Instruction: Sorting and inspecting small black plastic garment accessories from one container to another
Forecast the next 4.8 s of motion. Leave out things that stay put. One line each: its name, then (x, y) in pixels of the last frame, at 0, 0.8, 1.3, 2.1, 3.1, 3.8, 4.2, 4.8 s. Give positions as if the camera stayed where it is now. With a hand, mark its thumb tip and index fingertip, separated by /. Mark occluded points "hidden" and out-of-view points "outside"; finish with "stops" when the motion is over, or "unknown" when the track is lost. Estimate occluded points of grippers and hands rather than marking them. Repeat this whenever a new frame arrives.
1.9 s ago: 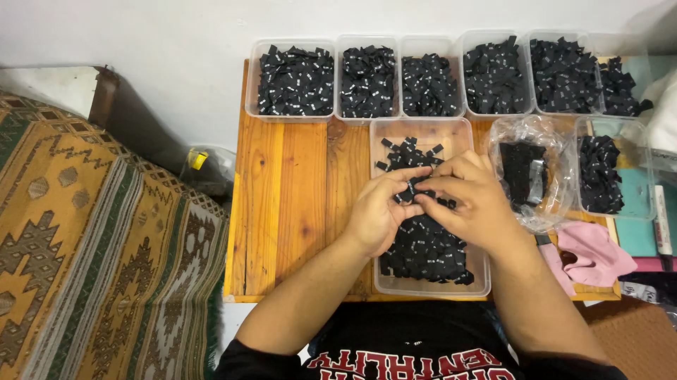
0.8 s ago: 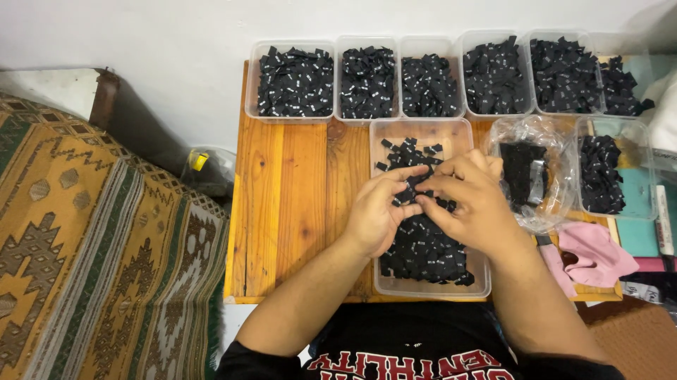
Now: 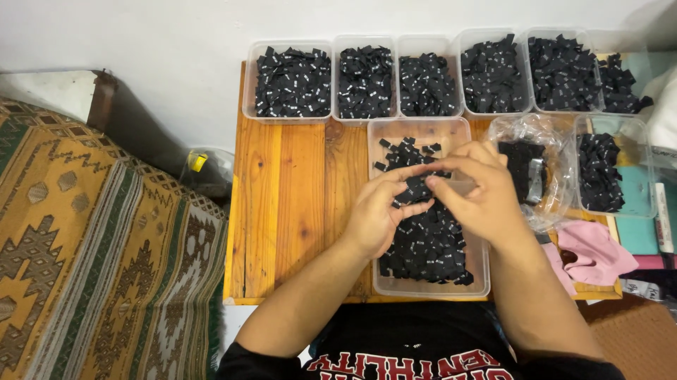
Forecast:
left hand: (406, 185)/(425, 165) (406, 182)/(423, 164) (405, 182)/(423, 166) (409, 183)/(427, 166) (406, 181)/(428, 170) (409, 182)/(427, 165) (417, 184)/(430, 167) (418, 193)/(430, 168)
right hand: (431, 180)/(431, 169) (433, 177)/(433, 178) (440, 183)/(441, 176) (429, 184)/(429, 178) (450, 226)/(448, 211) (437, 195)/(436, 192) (438, 197)/(436, 196) (429, 195)/(429, 184)

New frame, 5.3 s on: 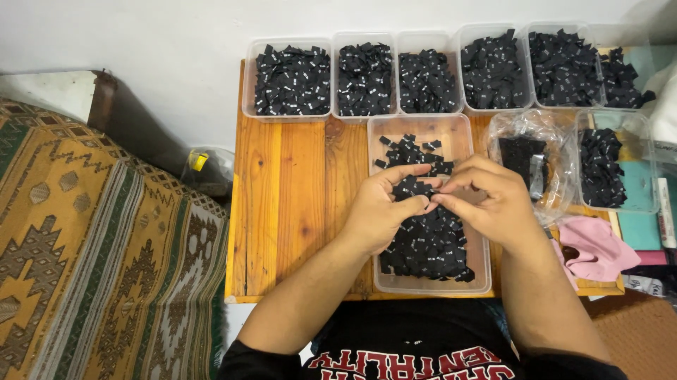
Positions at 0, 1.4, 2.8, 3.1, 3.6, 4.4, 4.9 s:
pink-handled thread snips: (561, 261) hidden hidden hidden hidden (554, 256) (583, 233)
single small black label: hidden (437, 187) hidden hidden hidden (536, 189) (541, 188)
left hand: (428, 200)/(431, 166) (426, 190)/(428, 169) (433, 232)/(472, 199) (447, 231)/(468, 201) (445, 221)/(452, 212) (530, 192)/(531, 188) (538, 189)/(537, 189)
right hand: (433, 196)/(440, 192) (448, 192)/(453, 198) (479, 216)/(475, 217) (478, 227)/(468, 221) (493, 230)/(495, 217) (537, 266)/(555, 255) (557, 235)/(542, 218)

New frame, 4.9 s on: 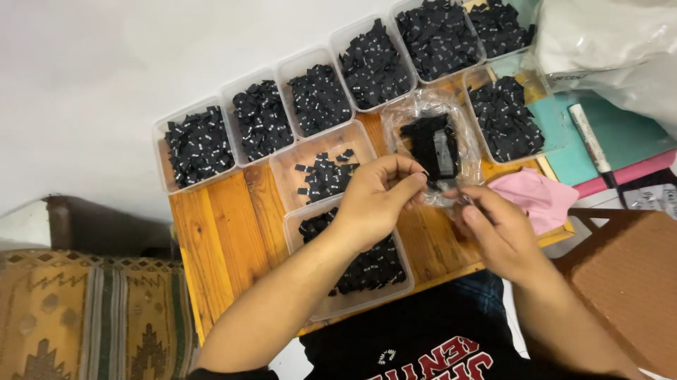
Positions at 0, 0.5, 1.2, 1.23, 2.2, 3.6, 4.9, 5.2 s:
pink-handled thread snips: (474, 207) (457, 198) (452, 196) (452, 196) (454, 198) (455, 200) (450, 244) (442, 244)
left hand: (421, 177)/(424, 176) (423, 173)/(429, 175) (423, 172)/(427, 173) (423, 172)/(427, 173) (423, 173)/(428, 175) (428, 183)/(433, 182) (329, 226)/(337, 233) (335, 244)/(343, 246)
right hand: (466, 210)/(451, 196) (442, 192)/(435, 183) (441, 192)/(433, 190) (441, 192)/(433, 190) (443, 191)/(433, 197) (445, 193)/(434, 196) (437, 246)/(444, 226) (433, 242)/(437, 221)

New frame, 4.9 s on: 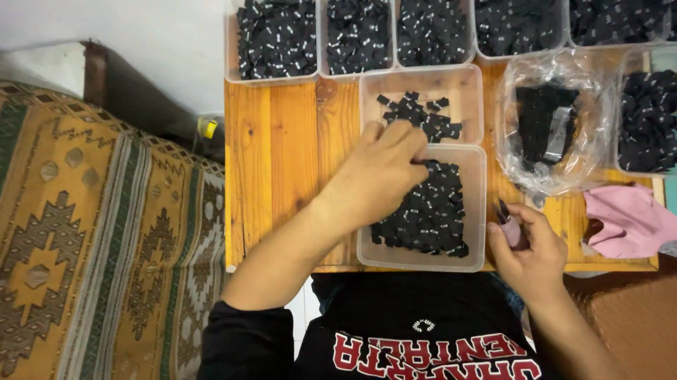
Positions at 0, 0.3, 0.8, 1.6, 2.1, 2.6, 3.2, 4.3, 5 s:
left hand: (399, 170)/(406, 180) (397, 191)/(404, 196) (392, 183)/(398, 194) (411, 134)/(417, 124) (419, 169)/(435, 158) (403, 183)/(405, 195) (415, 216)/(405, 195) (405, 127)/(410, 104) (390, 200)/(389, 210)
right hand: (494, 226)/(513, 208) (497, 221)/(516, 200) (496, 220)/(510, 197) stops

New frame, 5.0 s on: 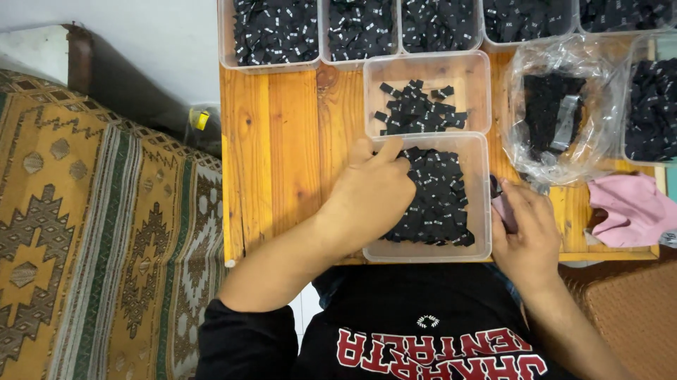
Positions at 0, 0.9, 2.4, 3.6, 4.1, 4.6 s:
left hand: (390, 187)/(388, 197) (399, 108)/(407, 74) (429, 136)/(421, 141) (407, 177)/(404, 183) (409, 146)/(424, 128) (412, 124)/(415, 121)

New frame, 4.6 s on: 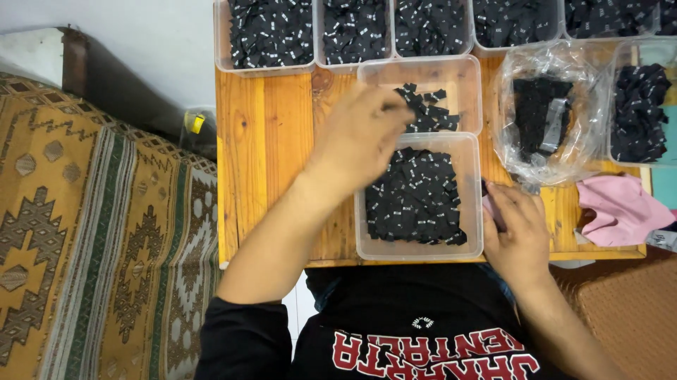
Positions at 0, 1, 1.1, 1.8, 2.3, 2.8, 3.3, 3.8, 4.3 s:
left hand: (405, 125)/(409, 122) (389, 180)/(388, 191) (390, 180)/(388, 191) (398, 180)/(396, 178) (402, 176)/(414, 157) (385, 130)/(392, 129) (399, 158)/(413, 159) (393, 166)/(393, 176) (415, 162)/(419, 159)

